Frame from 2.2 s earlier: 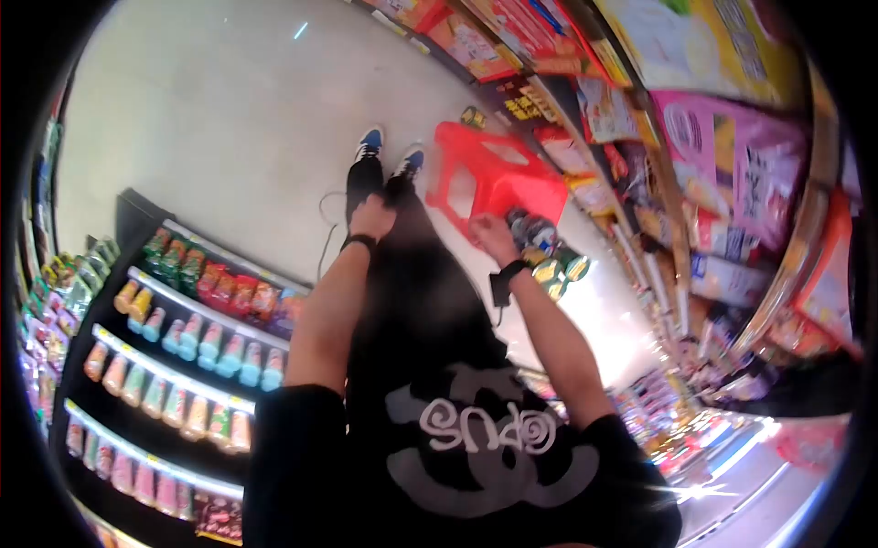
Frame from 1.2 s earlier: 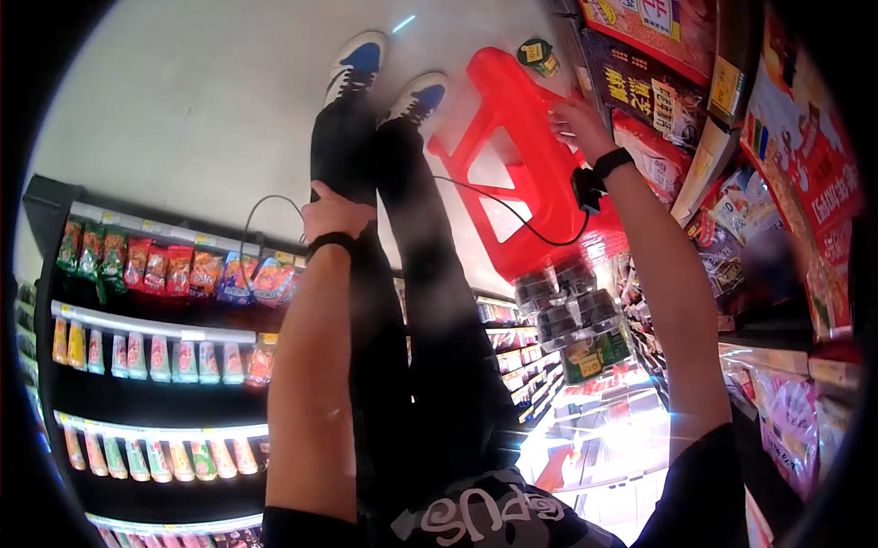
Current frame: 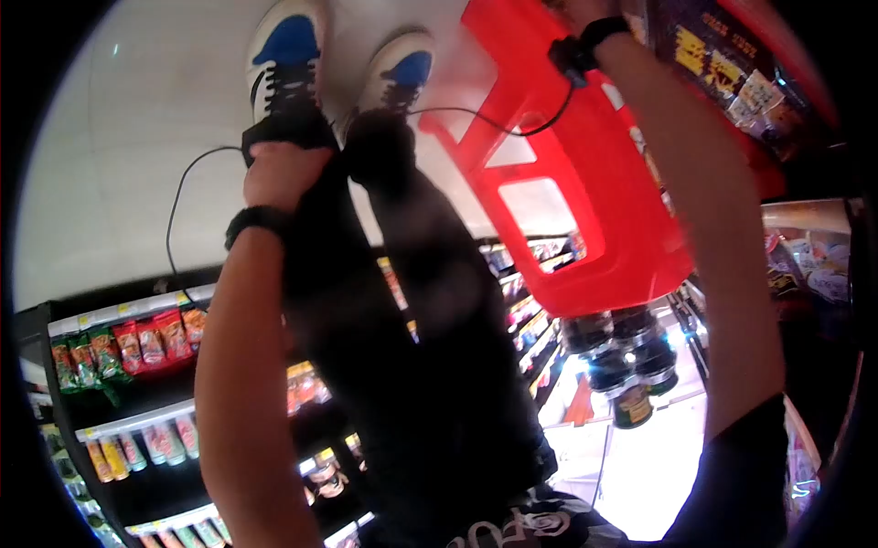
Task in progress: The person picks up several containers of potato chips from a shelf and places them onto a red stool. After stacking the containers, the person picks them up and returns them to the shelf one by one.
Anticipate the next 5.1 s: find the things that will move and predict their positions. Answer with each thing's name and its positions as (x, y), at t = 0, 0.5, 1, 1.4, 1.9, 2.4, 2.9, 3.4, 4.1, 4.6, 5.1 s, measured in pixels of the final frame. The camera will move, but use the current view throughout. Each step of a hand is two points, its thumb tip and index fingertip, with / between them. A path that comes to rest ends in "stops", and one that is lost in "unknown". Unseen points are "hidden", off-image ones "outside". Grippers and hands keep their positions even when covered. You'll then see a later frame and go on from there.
green-lidded chip container: outside (254, 82) (448, 153) (700, 295) outside outside outside outside (571, 544) outside outside
left hand: (312, 163)/(290, 162) (289, 161)/(259, 160) (236, 214)/(244, 196) (327, 459)/(328, 437) (305, 522)/(299, 500) unknown
right hand: outside (270, 105)/(312, 49) (466, 228)/(484, 95) (689, 360)/(727, 251) outside outside outside outside/(610, 543) outside/(586, 532) outside/(579, 542) outside/(568, 543)

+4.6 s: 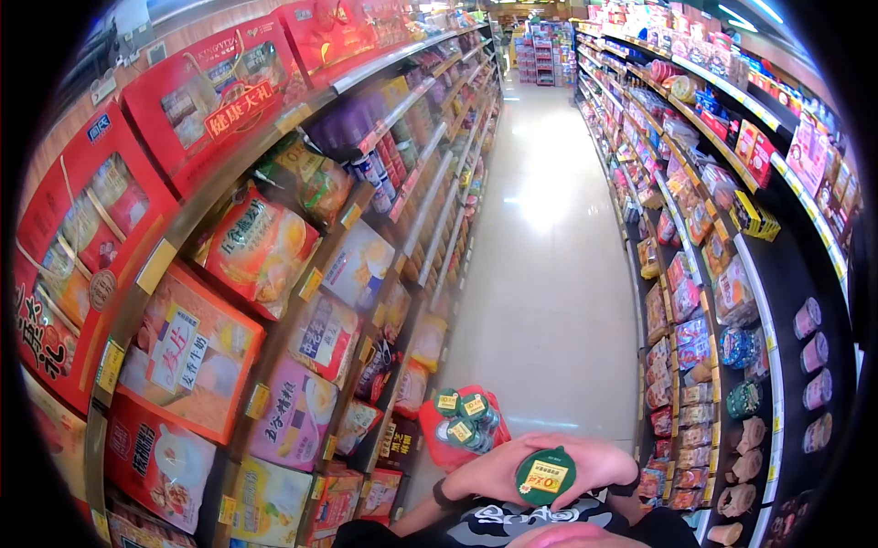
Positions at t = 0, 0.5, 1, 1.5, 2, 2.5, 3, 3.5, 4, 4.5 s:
green-lidded chip container: (546, 477) (555, 488) (566, 493) (540, 516) (510, 508) (556, 494) (643, 489) (687, 479) (688, 451) (666, 435)
left hand: (542, 499)/(563, 446) (547, 516)/(568, 459) (557, 512)/(580, 465) (530, 538)/(562, 496) (497, 537)/(529, 497) (542, 523)/(577, 484) (616, 518)/(652, 480) (662, 505)/(690, 474) (658, 475)/(678, 464) (640, 451)/(659, 439)
right hand: (552, 507)/(529, 443) (565, 524)/(551, 447) (567, 522)/(568, 452) (534, 543)/(565, 466) (505, 543)/(495, 473) (551, 530)/(557, 460) (636, 524)/(652, 458) (681, 508)/(697, 452) (683, 470)/(705, 427) (662, 453)/(690, 410)

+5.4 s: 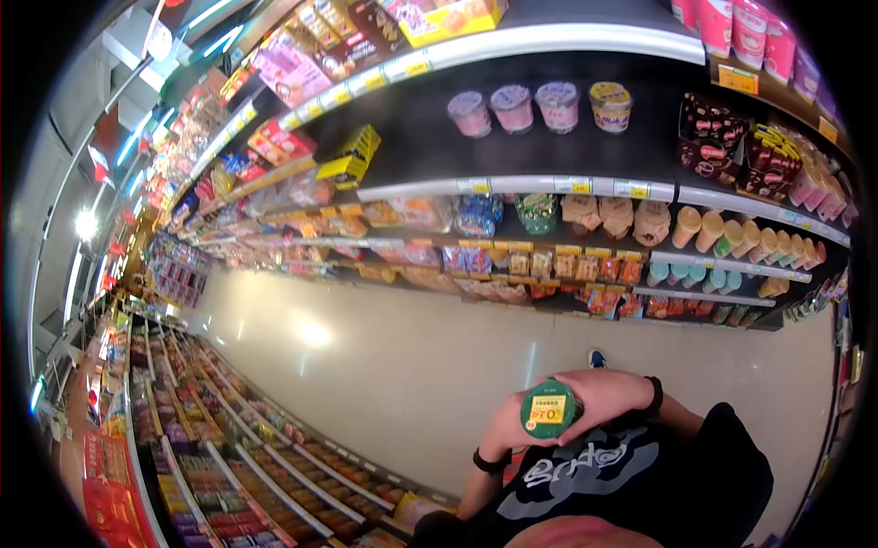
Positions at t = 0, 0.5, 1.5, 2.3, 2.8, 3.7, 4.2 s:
green-lidded chip container: (549, 410) (569, 373) (623, 270) (588, 264) (589, 281) (554, 225) (565, 183)
left hand: (559, 440)/(556, 400) (576, 406)/(577, 368) (627, 306)/(612, 257) (600, 289)/(591, 240) (595, 306)/(603, 262) (558, 241)/(548, 197) (570, 202)/(552, 158)
right hand: (564, 444)/(543, 386) (586, 403)/(577, 360) (646, 290)/(606, 236) (600, 285)/(576, 237) (595, 298)/(584, 247) (561, 243)/(541, 198) (578, 206)/(575, 166)

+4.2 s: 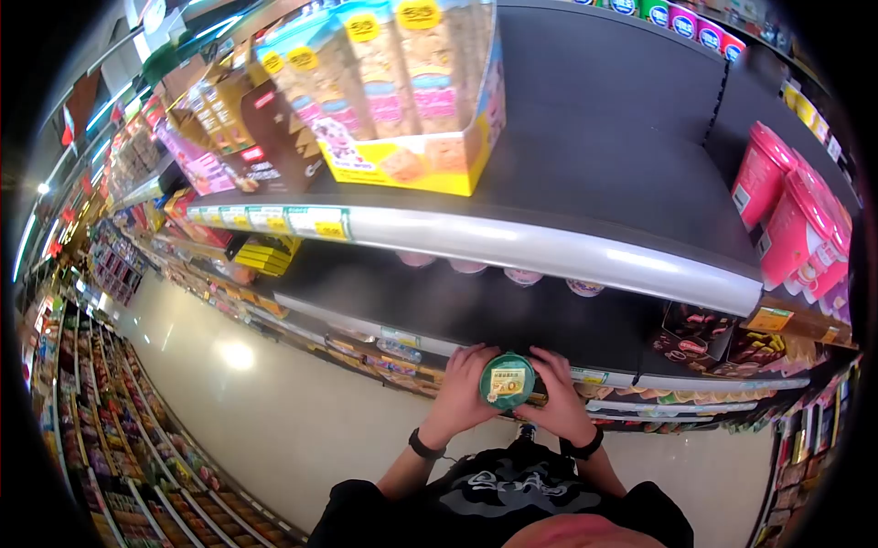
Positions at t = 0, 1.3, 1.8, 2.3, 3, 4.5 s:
green-lidded chip container: (508, 382) (547, 342) hidden hidden hidden hidden
left hand: (507, 404)/(500, 352) (555, 340)/(536, 327) (548, 329)/(545, 319) (544, 335)/(537, 322) (530, 355)/(530, 337) (543, 335)/(536, 328)
right hand: (516, 410)/(526, 363) (544, 344)/(555, 320) (548, 331)/(554, 322) (542, 337)/(550, 324) (537, 349)/(550, 327) (541, 338)/(548, 321)

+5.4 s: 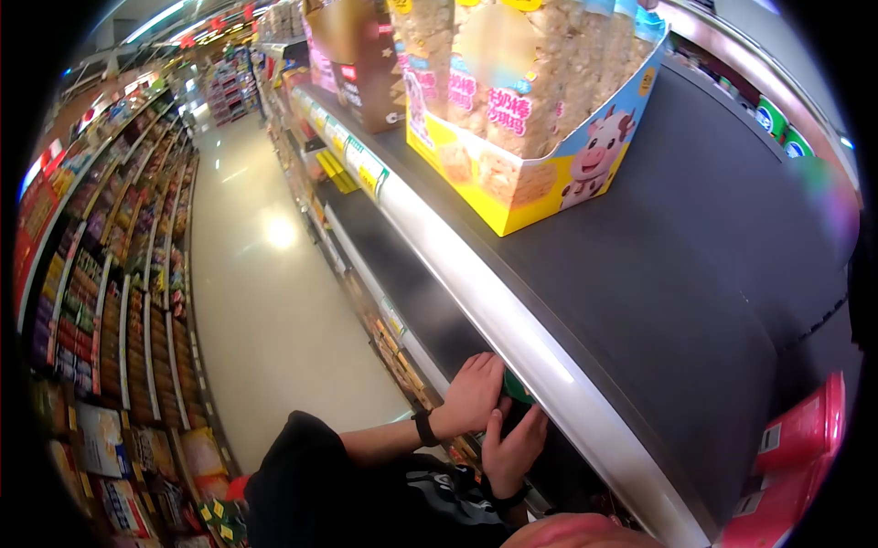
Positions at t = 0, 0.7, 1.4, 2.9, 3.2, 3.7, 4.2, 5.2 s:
green-lidded chip container: (519, 388) (515, 382) (542, 396) (542, 396) hidden hidden hidden hidden
left hand: (506, 401)/(508, 367) (500, 399)/(504, 368) (490, 409)/(493, 409) (323, 494)/(330, 495) (315, 518)/(322, 518) (316, 511)/(322, 511) (275, 477)/(280, 477) (367, 547)/(372, 543)
right hand: (492, 417)/(538, 394) (479, 432)/(531, 403) (479, 431)/(495, 436) (310, 433)/(313, 403) (261, 435)/(262, 405) (256, 399)/(255, 375) (296, 373)/(303, 356) (240, 427)/(231, 420)

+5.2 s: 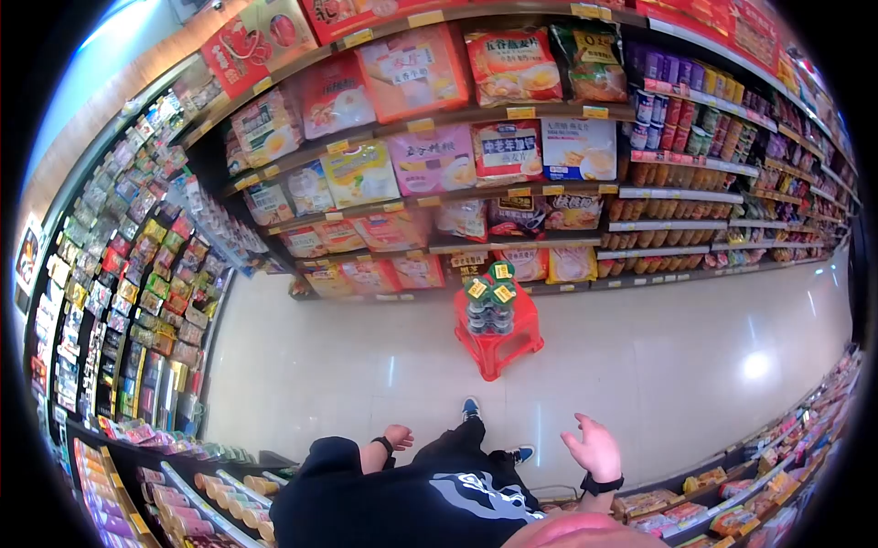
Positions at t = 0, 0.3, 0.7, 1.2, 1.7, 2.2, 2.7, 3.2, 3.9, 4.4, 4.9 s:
left hand: (410, 429)/(412, 432) (427, 403)/(429, 408) (445, 367)/(447, 370) (407, 395)/(410, 399) (411, 397)/(415, 401) (416, 389)/(419, 394) (408, 395)/(411, 398) (416, 387)/(418, 390) (492, 306)/(493, 290) (477, 294)/(471, 288) (468, 280)/(452, 265)
right hand: (565, 435)/(579, 415) (552, 437)/(570, 422) (534, 407)/(555, 394) (484, 372)/(504, 359) (461, 352)/(478, 335) (486, 380)/(505, 369) (467, 342)/(480, 332) (492, 331)/(503, 329) (481, 277)/(486, 259) (490, 270)/(491, 257) (489, 265)/(495, 251)

